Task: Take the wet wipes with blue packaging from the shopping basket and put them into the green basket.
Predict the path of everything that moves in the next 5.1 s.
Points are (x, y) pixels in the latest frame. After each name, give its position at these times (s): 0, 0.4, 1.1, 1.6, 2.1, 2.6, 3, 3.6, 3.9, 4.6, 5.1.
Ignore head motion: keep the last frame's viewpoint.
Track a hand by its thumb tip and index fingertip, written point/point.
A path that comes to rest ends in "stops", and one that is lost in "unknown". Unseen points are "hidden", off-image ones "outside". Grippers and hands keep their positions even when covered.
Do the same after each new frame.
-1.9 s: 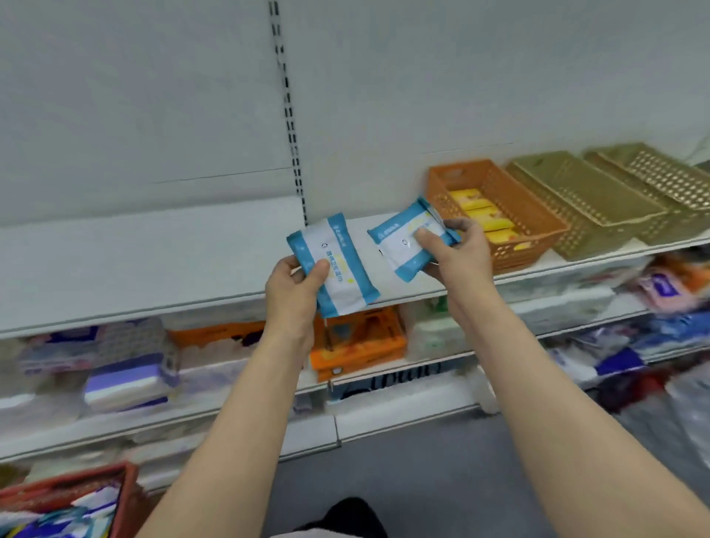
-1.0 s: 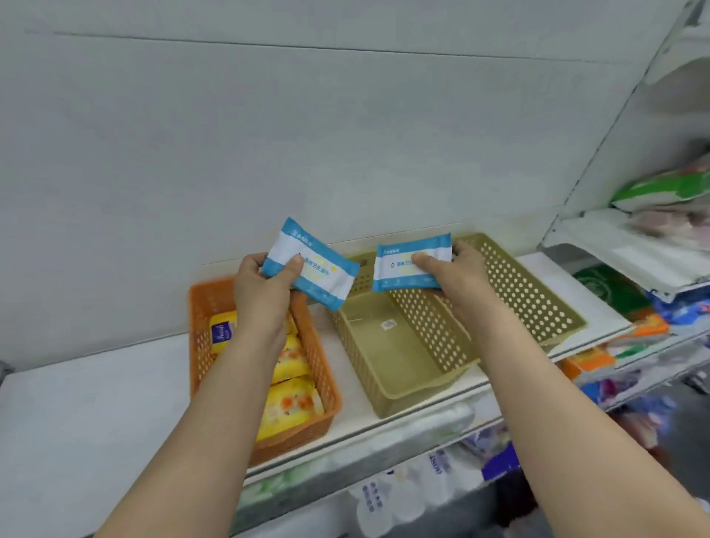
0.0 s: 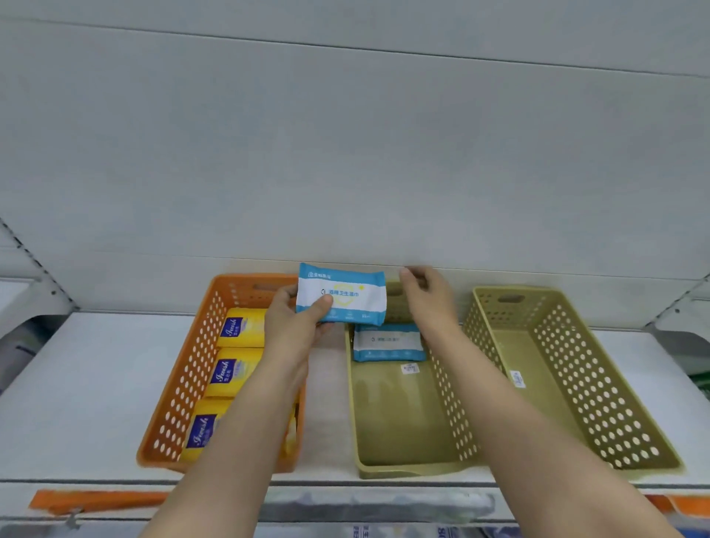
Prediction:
light blue wet wipes pack: (342, 294) (413, 325) (387, 385) (384, 384) (392, 386) stops
left hand: (328, 294)/(312, 284) (363, 324)/(354, 309) (353, 331)/(357, 327) (353, 332)/(358, 328) (247, 309)/(225, 275) outside outside outside outside outside outside
right hand: (402, 272)/(403, 271) (418, 315)/(429, 299) (389, 380)/(390, 337) (378, 380)/(389, 339) (319, 279)/(329, 258) outside outside outside outside outside outside

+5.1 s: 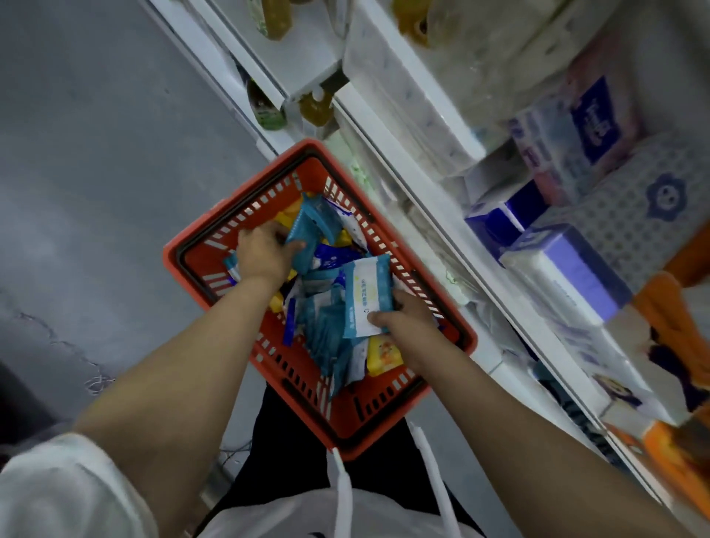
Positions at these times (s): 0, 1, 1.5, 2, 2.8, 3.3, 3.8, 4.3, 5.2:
light blue wet wipes pack: (367, 296) (464, 369) outside outside outside outside outside stops
light blue wet wipes pack: (305, 235) (414, 403) outside outside outside outside outside outside outside
left hand: (303, 240)/(287, 238) (399, 394)/(404, 393) outside outside outside outside outside outside outside
right hand: (367, 317)/(375, 292) (405, 374)/(422, 347) outside outside outside outside outside outside outside

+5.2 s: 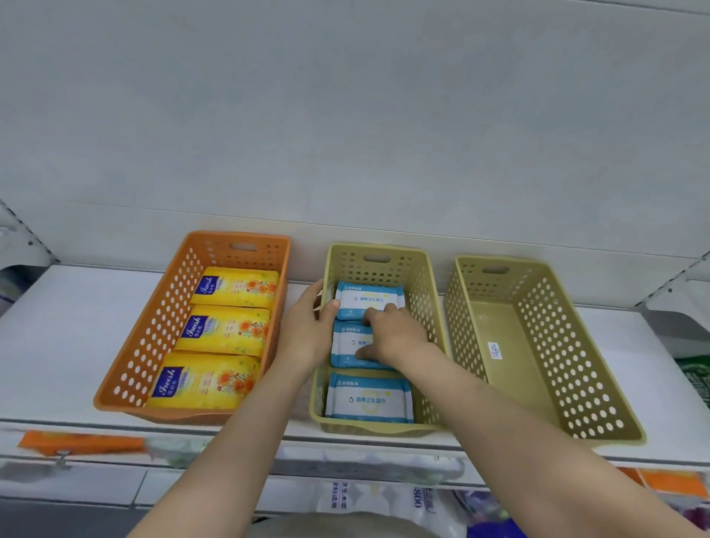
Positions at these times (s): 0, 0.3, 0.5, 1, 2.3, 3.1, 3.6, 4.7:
left hand: (333, 298)/(330, 277) (334, 298)/(331, 278) (326, 294)/(306, 270) outside outside outside outside outside
right hand: (355, 351)/(367, 317) (352, 352)/(366, 318) (342, 313)/(359, 296) (86, 290)/(79, 231) outside outside outside outside

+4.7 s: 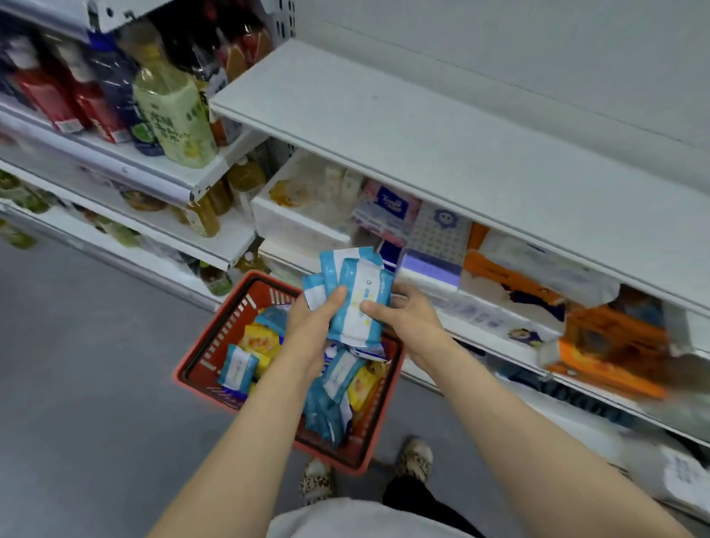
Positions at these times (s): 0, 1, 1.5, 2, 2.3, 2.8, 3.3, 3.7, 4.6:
light blue wet wipes pack: (361, 303) outside outside outside outside outside stops
light blue wet wipes pack: (344, 262) outside outside outside outside outside outside outside outside
light blue wet wipes pack: (316, 291) outside outside outside outside outside outside outside outside
left hand: (345, 291)/(343, 282) outside outside outside outside outside outside outside outside
right hand: (361, 307)/(379, 290) outside outside outside outside outside outside outside outside

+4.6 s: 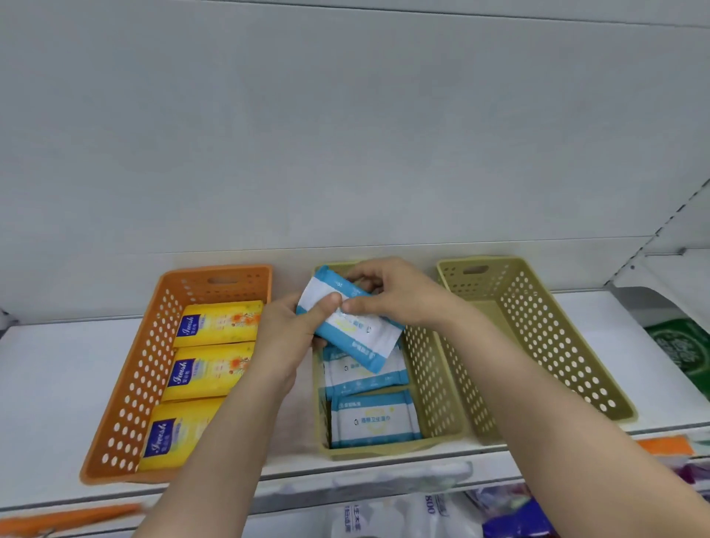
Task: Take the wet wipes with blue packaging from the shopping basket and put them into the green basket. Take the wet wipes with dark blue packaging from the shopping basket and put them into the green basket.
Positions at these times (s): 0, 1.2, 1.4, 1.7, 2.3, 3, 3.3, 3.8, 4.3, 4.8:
light blue wet wipes pack: (349, 318) (373, 413) (370, 413) (380, 408) stops
left hand: (333, 294)/(331, 293) (322, 349)/(309, 321) (321, 351)/(311, 321) (320, 348)/(311, 320) (267, 334)/(248, 300) outside outside outside outside outside
right hand: (339, 303)/(337, 286) (369, 406)/(373, 381) (366, 403)/(372, 372) (360, 407)/(347, 353) (319, 334)/(319, 303) outside outside outside outside outside

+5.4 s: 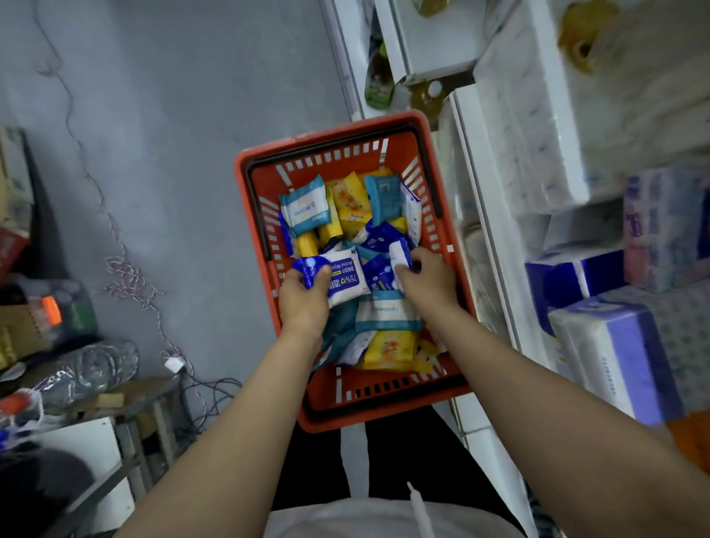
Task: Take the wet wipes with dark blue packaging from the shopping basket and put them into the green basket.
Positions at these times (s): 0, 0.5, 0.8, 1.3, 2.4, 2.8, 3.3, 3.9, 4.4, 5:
dark blue alcohol wipes pack: (333, 276) (340, 261) (422, 330) outside hidden outside outside outside outside outside
dark blue alcohol wipes pack: (388, 257) (434, 307) (555, 453) outside hidden hidden outside outside outside outside
left hand: (326, 265)/(319, 267) (326, 266)/(321, 260) (415, 375)/(412, 368) outside unknown
right hand: (402, 265)/(401, 266) (451, 330)/(461, 300) (576, 475)/(623, 473) outside unknown

